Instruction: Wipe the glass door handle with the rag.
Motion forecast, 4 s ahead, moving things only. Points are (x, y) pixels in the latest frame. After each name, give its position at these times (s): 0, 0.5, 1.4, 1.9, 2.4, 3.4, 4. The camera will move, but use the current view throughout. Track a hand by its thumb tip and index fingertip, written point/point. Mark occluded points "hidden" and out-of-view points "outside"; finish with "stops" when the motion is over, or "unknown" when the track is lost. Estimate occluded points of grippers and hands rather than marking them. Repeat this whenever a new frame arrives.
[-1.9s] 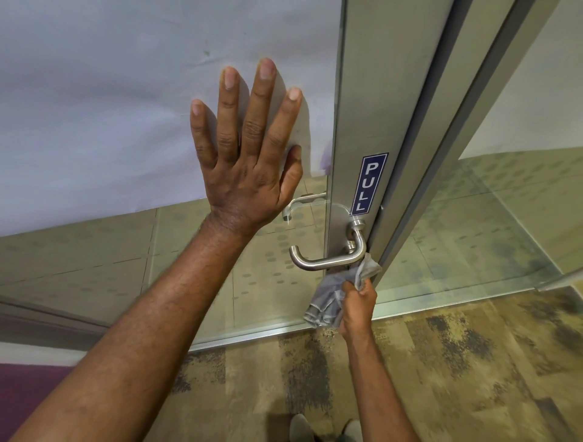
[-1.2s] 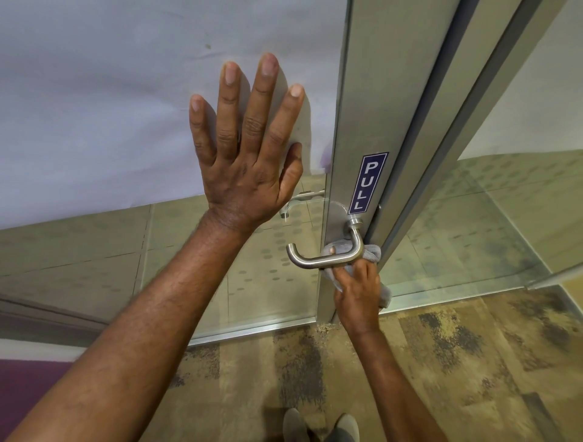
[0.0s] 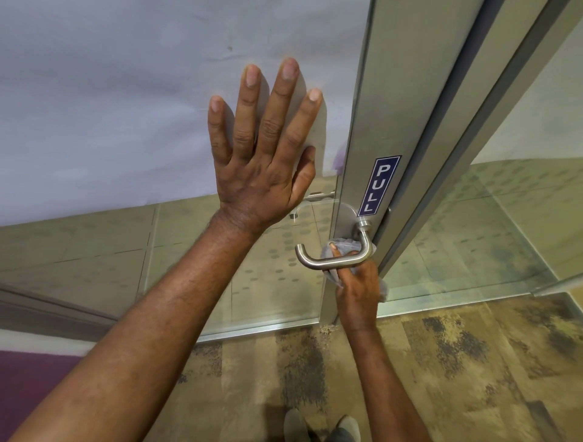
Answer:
gray cleaning rag: (346, 254) (353, 256) (381, 255) (352, 276) (295, 289) (316, 287) (330, 246)
right hand: (341, 277)/(337, 255) (342, 274)/(348, 252) (390, 252)/(397, 237) (357, 282)/(365, 259) (306, 280)/(307, 277) (326, 281)/(328, 272) (306, 271)/(326, 249)

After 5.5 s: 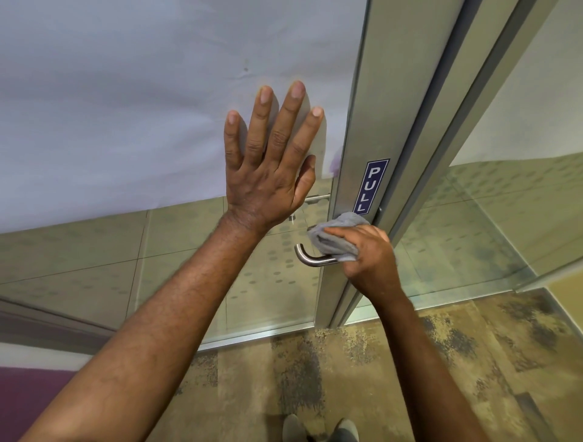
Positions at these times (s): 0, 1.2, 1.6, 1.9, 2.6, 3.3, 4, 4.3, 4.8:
gray cleaning rag: (335, 235) (345, 247) (338, 249) (310, 263) (423, 312) (491, 398) outside outside outside
left hand: (299, 150)/(300, 104) (298, 149)/(298, 105) (296, 149)/(297, 103) (299, 152)/(301, 103) (367, 223)/(359, 204) (456, 351)/(446, 335) (522, 415)/(486, 372) (517, 426)/(509, 397) (523, 414)/(499, 371)
right hand: (341, 248)/(330, 227) (350, 257)/(347, 236) (331, 279)/(340, 243) (310, 298)/(305, 254) (453, 298)/(439, 277) (560, 396)/(563, 333) outside/(582, 416) outside outside/(542, 385)

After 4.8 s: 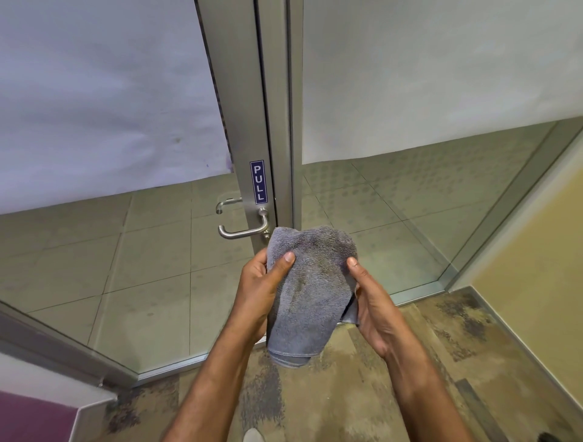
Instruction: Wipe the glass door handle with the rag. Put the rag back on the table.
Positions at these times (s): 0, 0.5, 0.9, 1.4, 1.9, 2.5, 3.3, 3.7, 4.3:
gray cleaning rag: (311, 290) (322, 293) (321, 295) (324, 333) outside outside outside outside outside
left hand: (291, 255)/(293, 247) (307, 277)/(312, 274) (306, 275)/(299, 267) (308, 337)/(311, 290) (322, 435)/(328, 426) outside outside outside outside
right hand: (338, 267)/(330, 264) (350, 269)/(339, 263) (351, 283)/(367, 249) (335, 359)/(353, 311) outside outside outside outside outside

